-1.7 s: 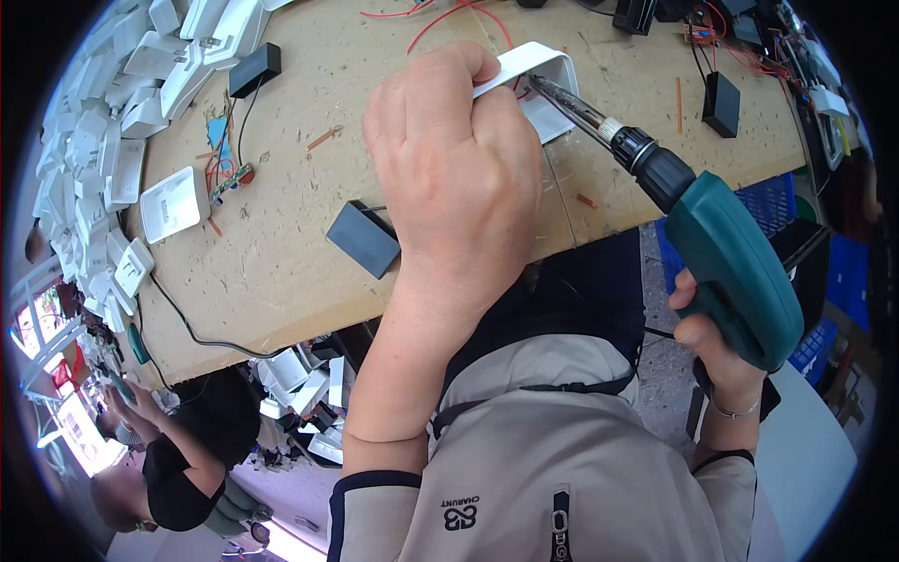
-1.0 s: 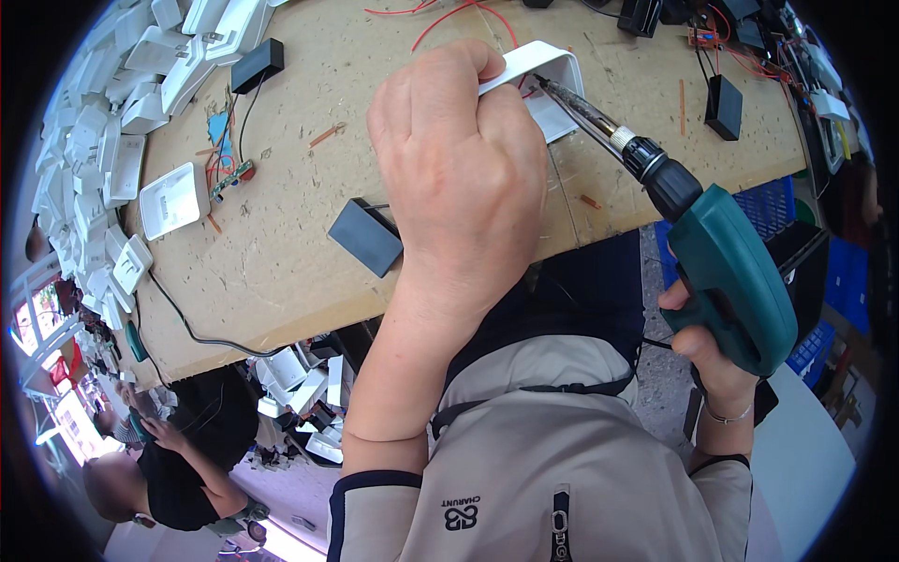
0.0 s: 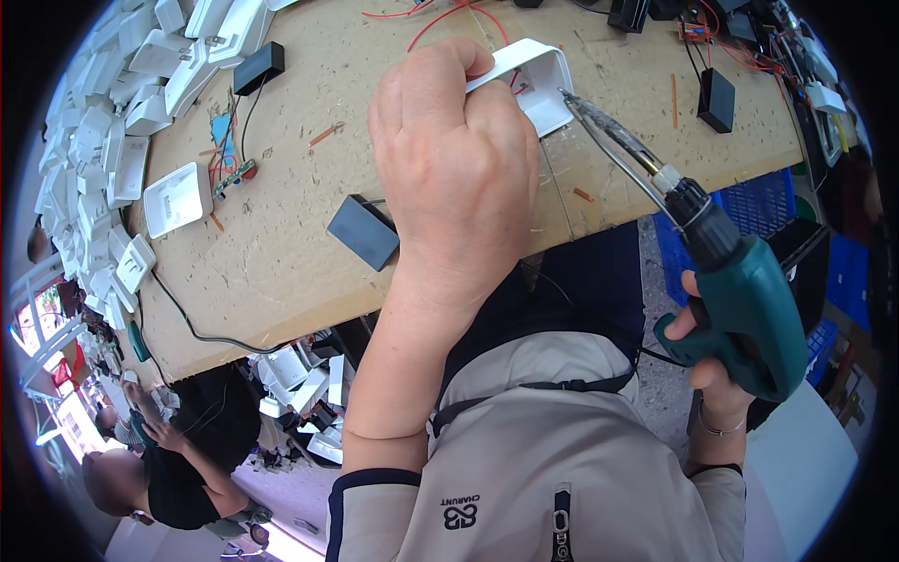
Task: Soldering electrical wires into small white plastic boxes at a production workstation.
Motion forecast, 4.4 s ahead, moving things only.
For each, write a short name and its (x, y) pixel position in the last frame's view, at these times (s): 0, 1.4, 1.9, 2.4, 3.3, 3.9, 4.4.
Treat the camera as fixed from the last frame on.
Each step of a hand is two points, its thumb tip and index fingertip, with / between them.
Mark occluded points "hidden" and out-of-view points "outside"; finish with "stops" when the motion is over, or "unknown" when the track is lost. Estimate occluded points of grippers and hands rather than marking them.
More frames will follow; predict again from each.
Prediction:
green soldering gun: (737, 288) (705, 237) (722, 261) (755, 275) (830, 205) (797, 174) (813, 220)
white plastic box: (521, 89) (521, 89) (518, 90) (522, 87) (219, 415) (312, 447) hidden
left hand: (497, 114)/(491, 121) (496, 113)/(490, 119) (494, 110)/(487, 117) (496, 110)/(486, 114) (230, 425)/(202, 399) (314, 450)/(320, 450) (139, 236)/(118, 232)
right hand: (676, 400)/(705, 270) (664, 336)/(705, 223) (681, 370)/(698, 245) (713, 378)/(710, 254) (821, 283)/(790, 179) (801, 246)/(758, 151) (799, 301)/(767, 197)

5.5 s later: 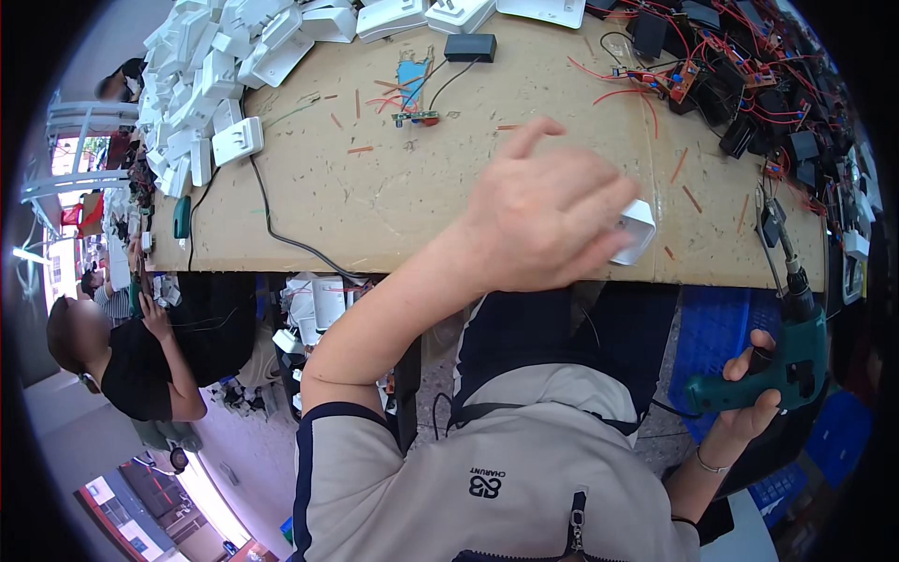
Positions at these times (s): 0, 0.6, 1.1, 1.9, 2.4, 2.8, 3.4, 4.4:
green soldering gun: (798, 344) (794, 339) (792, 326) (792, 324) (761, 299) (709, 237) (720, 260) (742, 250)
white plastic box: (618, 229) (596, 218) stops
black block with wired circuit board: (471, 48) (471, 48) (473, 50) (472, 51) (466, 122) (458, 216) (469, 221) (475, 223)
left hand: (611, 226)/(630, 192) (406, 94)/(391, 116) (407, 97)/(392, 118) (406, 97)/(402, 109) (435, 139)/(426, 130) (568, 269)/(578, 257) (593, 265)/(611, 256) (604, 266)/(614, 252)
right hand: (772, 402)/(779, 326) (767, 397)/(774, 322) (769, 385)/(773, 312) (770, 383)/(774, 309) (753, 364)/(735, 269) (719, 288)/(684, 212) (730, 330)/(685, 233) (745, 318)/(700, 234)

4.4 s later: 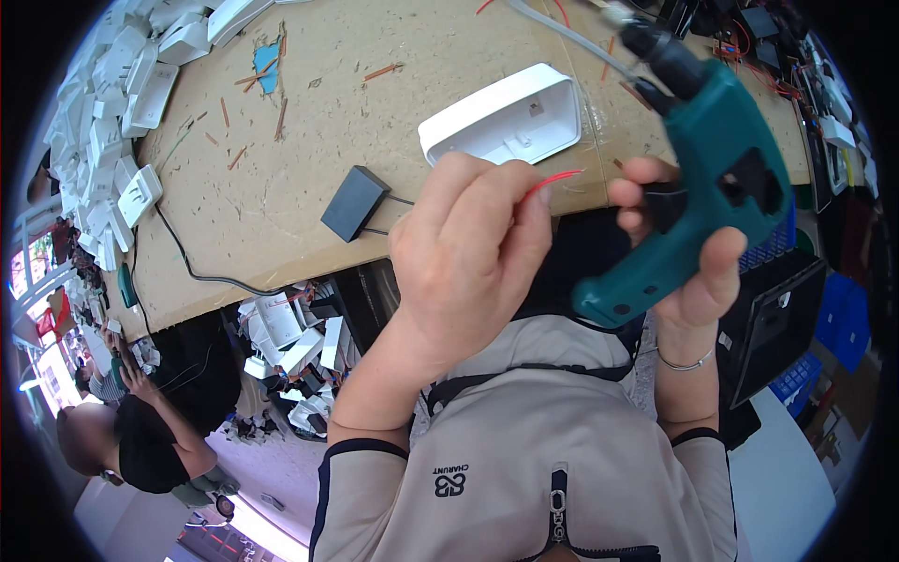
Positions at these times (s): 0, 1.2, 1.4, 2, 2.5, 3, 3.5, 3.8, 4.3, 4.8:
green soldering gun: (716, 148) (724, 299) (720, 294) (721, 286) (718, 285) (710, 269) (705, 262) (703, 262) (699, 267) (703, 269)
white plastic box: (500, 121) (509, 115) (512, 114) (516, 113) (518, 113) stops
left hand: (535, 204)/(540, 185) (502, 128)/(492, 117) (503, 129)/(493, 120) (508, 128)/(495, 117) (510, 131)/(500, 123) stops
right hand: (741, 240)/(654, 135) (689, 391)/(686, 290) (691, 387)/(685, 284) (690, 380)/(684, 278) (686, 383)/(681, 279) (675, 366)/(683, 262) (655, 365)/(676, 273) (649, 365)/(674, 282) (637, 373)/(689, 274) (657, 368)/(688, 260)

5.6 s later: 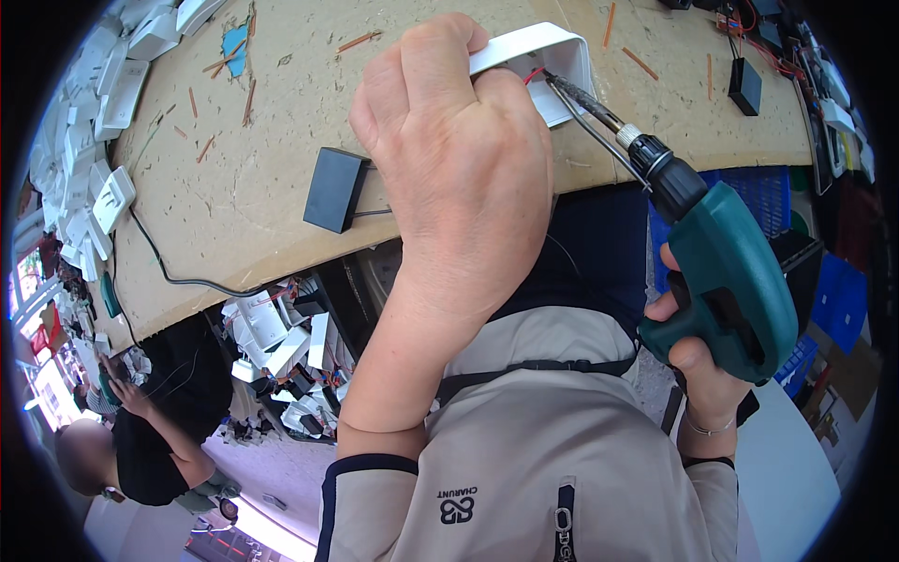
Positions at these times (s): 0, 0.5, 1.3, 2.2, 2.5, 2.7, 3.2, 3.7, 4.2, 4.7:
green soldering gun: (721, 250) (723, 253) (726, 257) (762, 304) (749, 293) (743, 288) (744, 292) (734, 275) (734, 277) (731, 283)

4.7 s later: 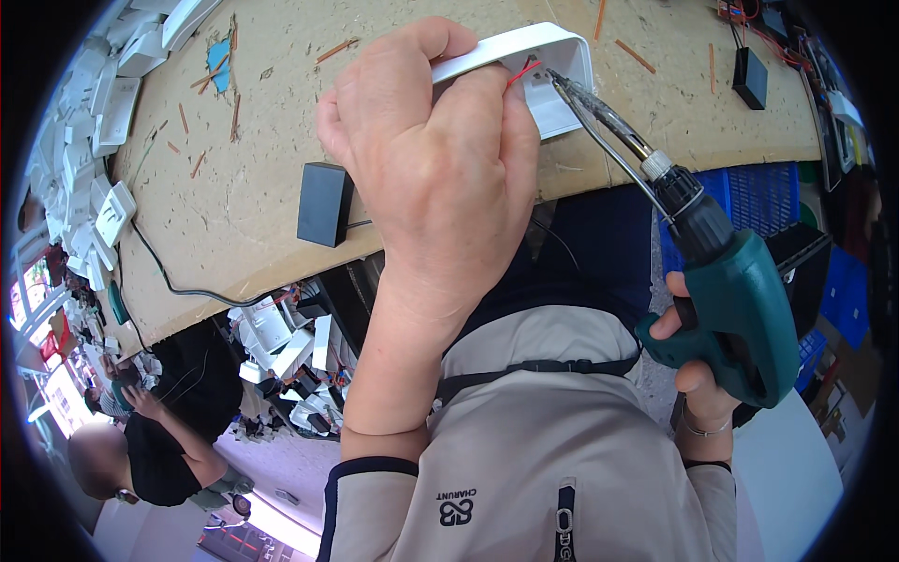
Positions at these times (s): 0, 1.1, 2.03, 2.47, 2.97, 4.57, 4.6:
green soldering gun: (733, 291) (732, 264) (729, 269) (735, 273) (734, 266) (762, 334) (763, 334)
right hand: (671, 406)/(698, 270) (664, 370)/(705, 264) (658, 373)/(711, 254) (677, 383)/(703, 255) (679, 375)/(705, 253) (694, 421)/(717, 288) (696, 422)/(718, 289)

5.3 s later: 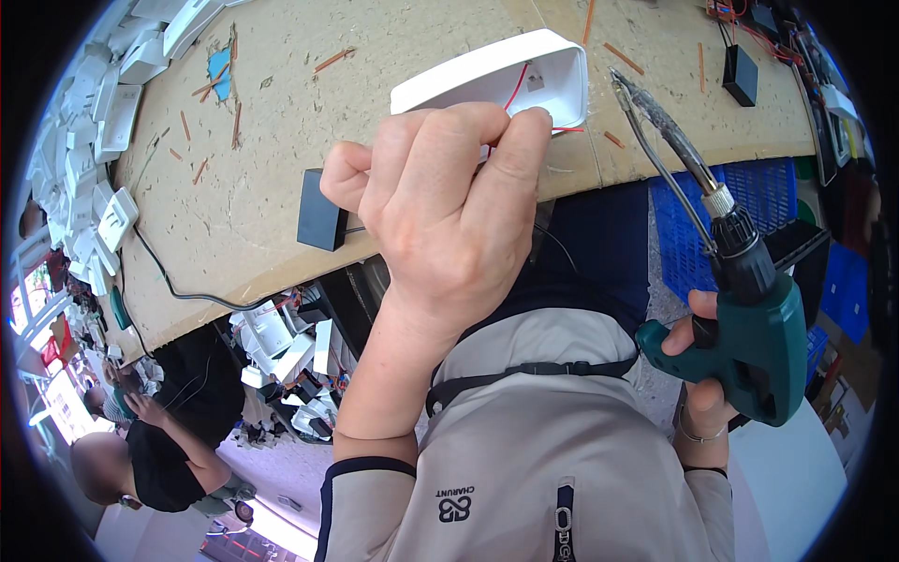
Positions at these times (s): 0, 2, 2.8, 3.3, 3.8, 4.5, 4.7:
green soldering gun: (759, 326) (712, 285) (709, 279) (713, 285) (711, 282) (712, 279) (717, 294)
white plastic box: (492, 90) (521, 90) (521, 89) hidden hidden (519, 88) hidden
left hand: (526, 139)/(538, 117) (522, 113)/(522, 100) (519, 114)/(514, 104) unknown
right hand: (702, 403)/(707, 281) (646, 395)/(678, 277) (645, 402)/(683, 274) (647, 398)/(683, 270) (646, 400)/(683, 269) (651, 396)/(686, 263) (650, 408)/(691, 272)

